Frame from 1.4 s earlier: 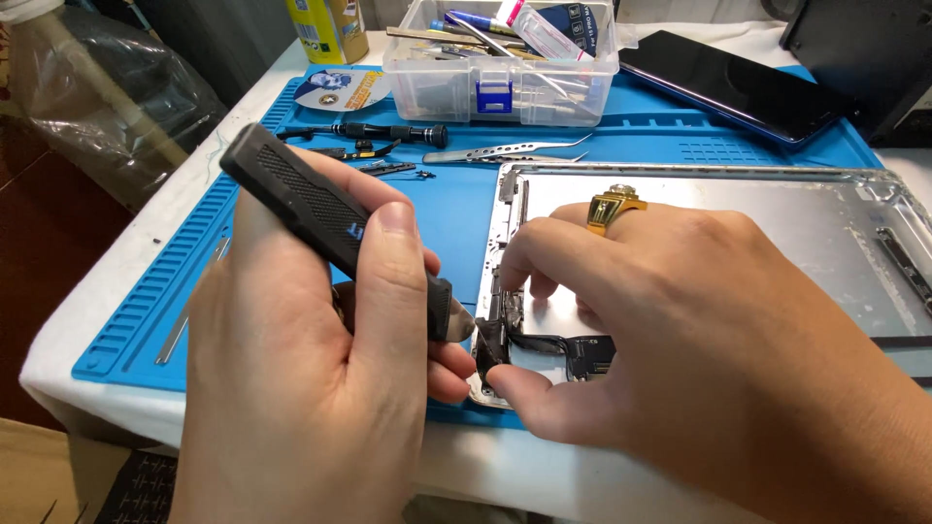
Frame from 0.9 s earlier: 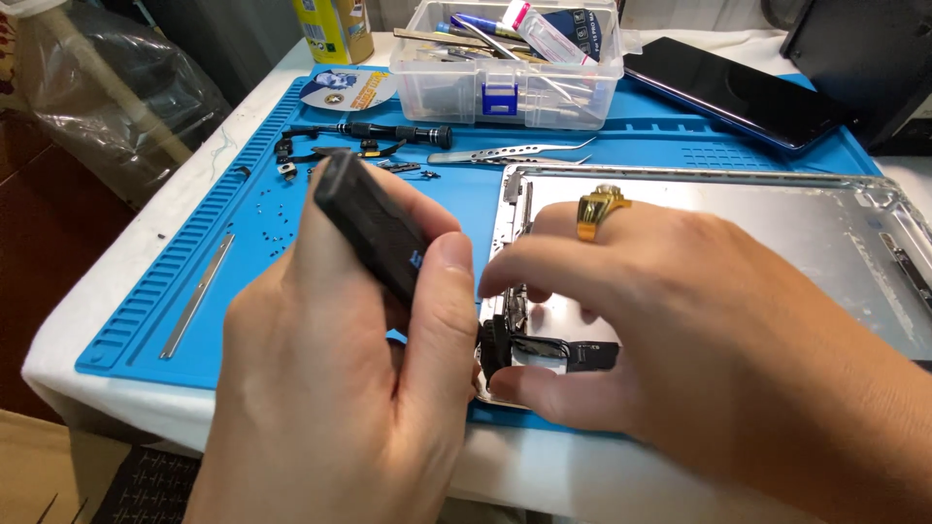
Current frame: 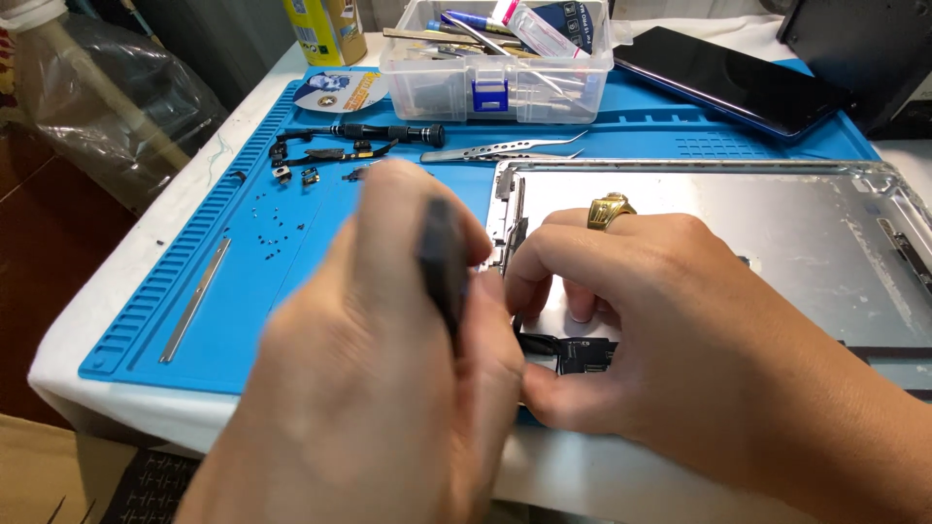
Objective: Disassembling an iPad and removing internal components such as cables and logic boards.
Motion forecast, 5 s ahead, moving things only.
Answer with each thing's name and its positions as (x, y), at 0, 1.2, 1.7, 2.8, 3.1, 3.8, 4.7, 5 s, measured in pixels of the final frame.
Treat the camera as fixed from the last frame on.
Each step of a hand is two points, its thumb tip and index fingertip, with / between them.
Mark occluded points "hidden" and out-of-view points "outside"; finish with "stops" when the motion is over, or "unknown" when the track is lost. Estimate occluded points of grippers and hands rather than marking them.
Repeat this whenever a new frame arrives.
black-handled iFixit pry knife: (443, 269) (377, 238) (341, 274) (375, 274) (339, 266) (328, 237) (423, 85) (415, 96)
left hand: (409, 264)/(410, 250) (425, 251)/(428, 236) (370, 251)/(376, 235) (364, 237)/(387, 230) (307, 221)/(365, 234) (343, 223)/(354, 203) (461, 90)/(443, 76) (449, 104)/(432, 89)
right hand: (535, 384)/(532, 338) (501, 397)/(524, 326) (497, 391)/(526, 325) (525, 377)/(512, 306) (480, 364)/(505, 308) (537, 381)/(554, 333) (573, 223)/(520, 182) (563, 189)/(525, 182)

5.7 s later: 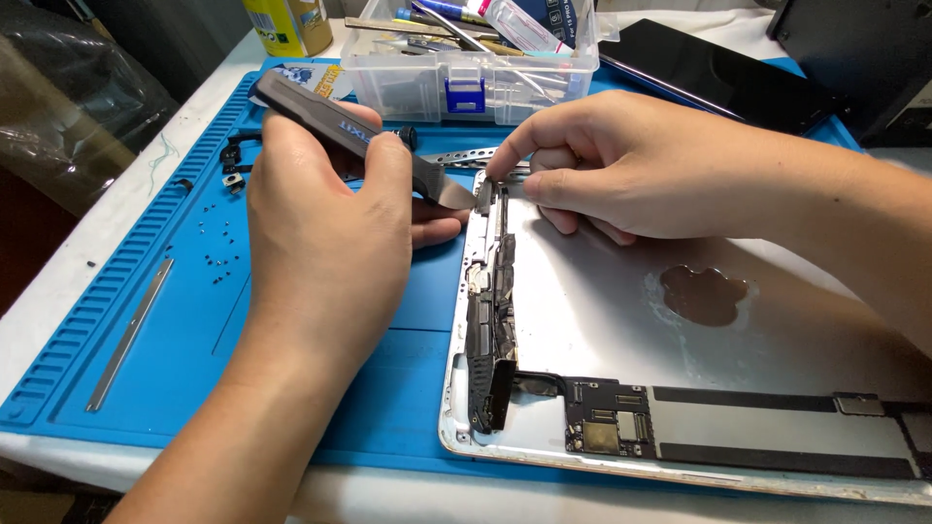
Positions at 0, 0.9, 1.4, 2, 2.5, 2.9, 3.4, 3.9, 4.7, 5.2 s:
black-handled iFixit pry knife: (361, 141) (353, 135) (355, 135) (357, 130) (426, 93) (404, 98) (396, 105) (412, 97) (426, 84) (405, 118)
left hand: (390, 138)/(370, 125) (380, 131)/(357, 109) (382, 130)/(361, 109) (387, 130)/(364, 112) (452, 117)/(420, 52) (434, 108)/(418, 89) (424, 116)/(406, 103) (434, 106)/(415, 86) (447, 106)/(418, 63) (430, 119)/(405, 126)
right hand: (530, 189)/(493, 186) (518, 199)/(485, 187) (516, 193)/(494, 188) (507, 181)/(524, 194) (519, 197)/(532, 197) (522, 195)/(514, 198) (543, 199)/(515, 194) (542, 204)/(510, 191) (540, 203)/(526, 206) (571, 224)/(527, 178)

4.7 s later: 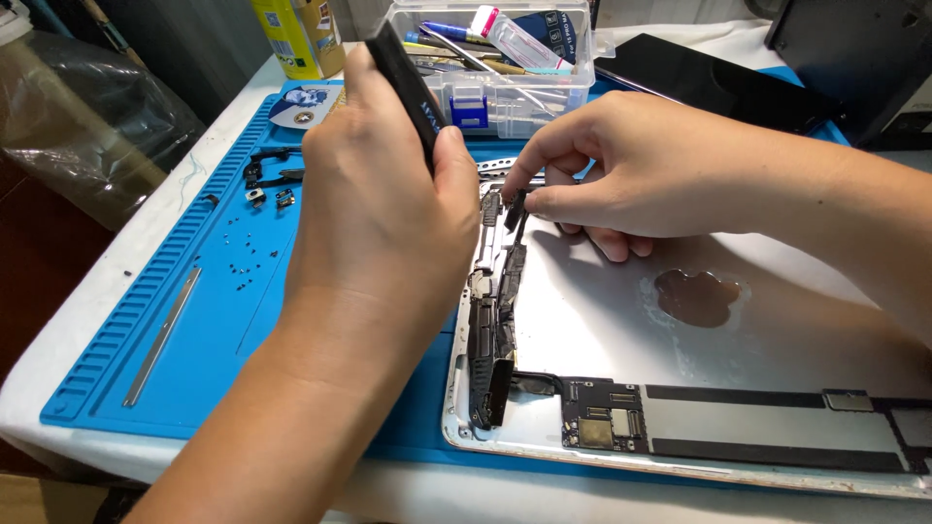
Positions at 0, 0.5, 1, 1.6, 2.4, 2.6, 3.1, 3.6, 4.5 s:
black-handled iFixit pry knife: (422, 109) (405, 139) (273, 208) (262, 231) (273, 229) (271, 227) (229, 218) (209, 236) (367, 285)
long logic board with black antenna cables: (725, 421) (725, 421) (725, 421) (712, 431) (726, 416) (732, 385) (776, 340) outside (802, 253)
left hand: (442, 128)/(414, 91) (427, 139)/(405, 146) (314, 212)/(294, 185) (295, 234)/(288, 213) (308, 232)/(298, 209) (303, 227)/(298, 207) (259, 222)/(259, 191) (229, 230)/(250, 210) (392, 274)/(443, 265)
right hand: (535, 213)/(523, 216) (563, 232)/(522, 190) unknown

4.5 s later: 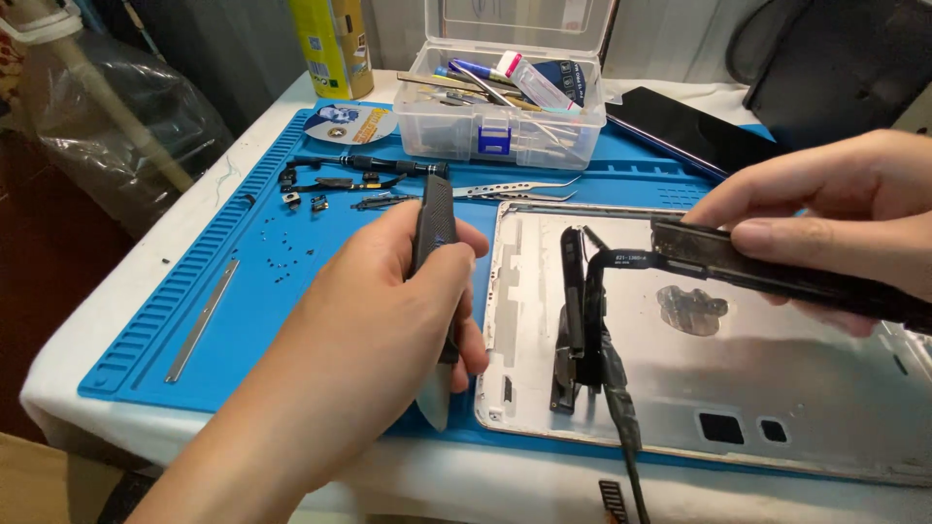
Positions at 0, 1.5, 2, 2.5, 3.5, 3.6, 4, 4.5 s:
black-handled iFixit pry knife: (434, 269) (188, 167) hidden hidden (130, 239) (134, 239) (193, 230) (124, 278)
long logic board with black antenna cables: (779, 272) (350, 67) (366, 59) outside (520, 94) stops
left hand: (461, 260)/(495, 258) (263, 115)/(297, 156) outside outside (131, 252)/(105, 208) (147, 247)/(115, 210) (172, 232)/(142, 202) (501, 329)/(471, 365)

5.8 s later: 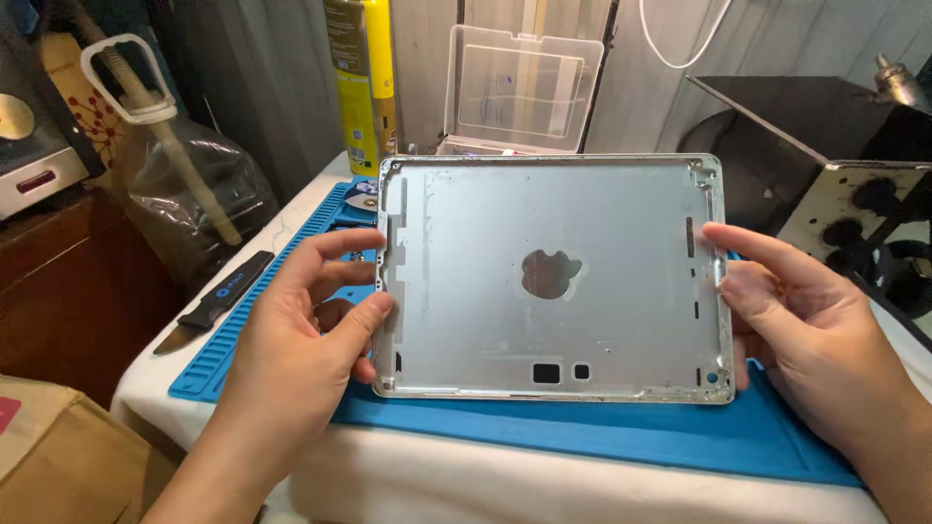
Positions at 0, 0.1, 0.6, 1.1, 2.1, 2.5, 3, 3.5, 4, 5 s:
silver iPad rear housing: (552, 277) (553, 276) (599, 202) (556, 243) (556, 305) (550, 302) (544, 287) (573, 261) (585, 253) (633, 298)
left hand: (388, 308)/(387, 246) (380, 298)/(393, 248) (389, 235)/(399, 214) (346, 235)/(384, 212) (382, 255)/(383, 242) (384, 266)/(382, 238) (382, 245)/(377, 218) (449, 262)/(443, 225) (707, 417)/(697, 440) (359, 249)/(364, 251)
right hand: (738, 281)/(713, 231) (746, 278)/(715, 232) (758, 246)/(739, 227) (749, 237)/(703, 210) (692, 236)/(650, 246) (675, 256)/(644, 227) (693, 298)/(674, 223) (729, 294)/(710, 243) (743, 289)/(720, 240) (780, 274)/(752, 253)

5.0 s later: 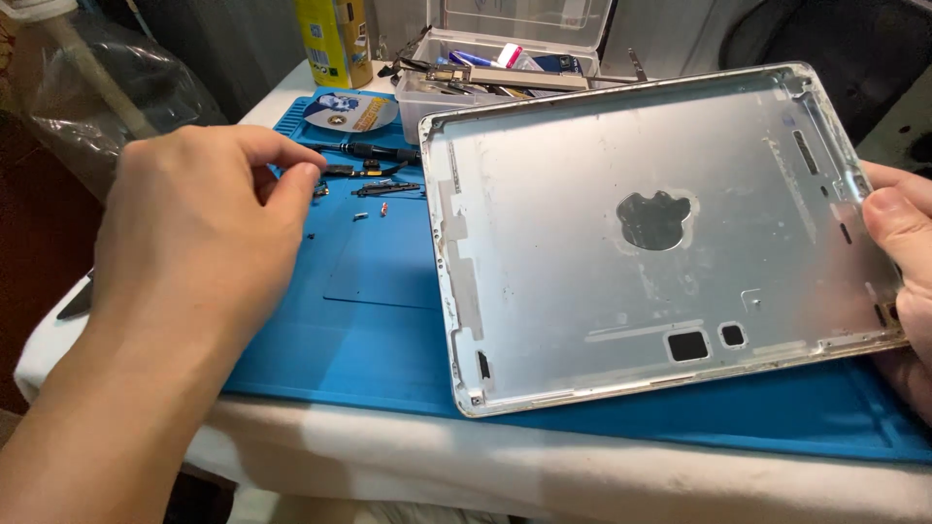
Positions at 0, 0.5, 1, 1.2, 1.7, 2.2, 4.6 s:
silver iPad rear housing: (655, 233) (637, 252) (596, 267) (592, 263) (586, 263) (588, 265) (564, 88)
left hand: (292, 172)/(303, 176) (415, 244)/(401, 196) (372, 220)/(374, 183) (359, 209)/(367, 168) (375, 225)/(365, 169) (397, 235)/(368, 160) (355, 196)/(321, 153)
right hand: (898, 193)/(843, 166) (861, 204)/(816, 170) (766, 256)/(776, 184) (765, 254)/(780, 186) (777, 263)/(754, 202) (772, 258)/(752, 202) (869, 143)/(846, 45)

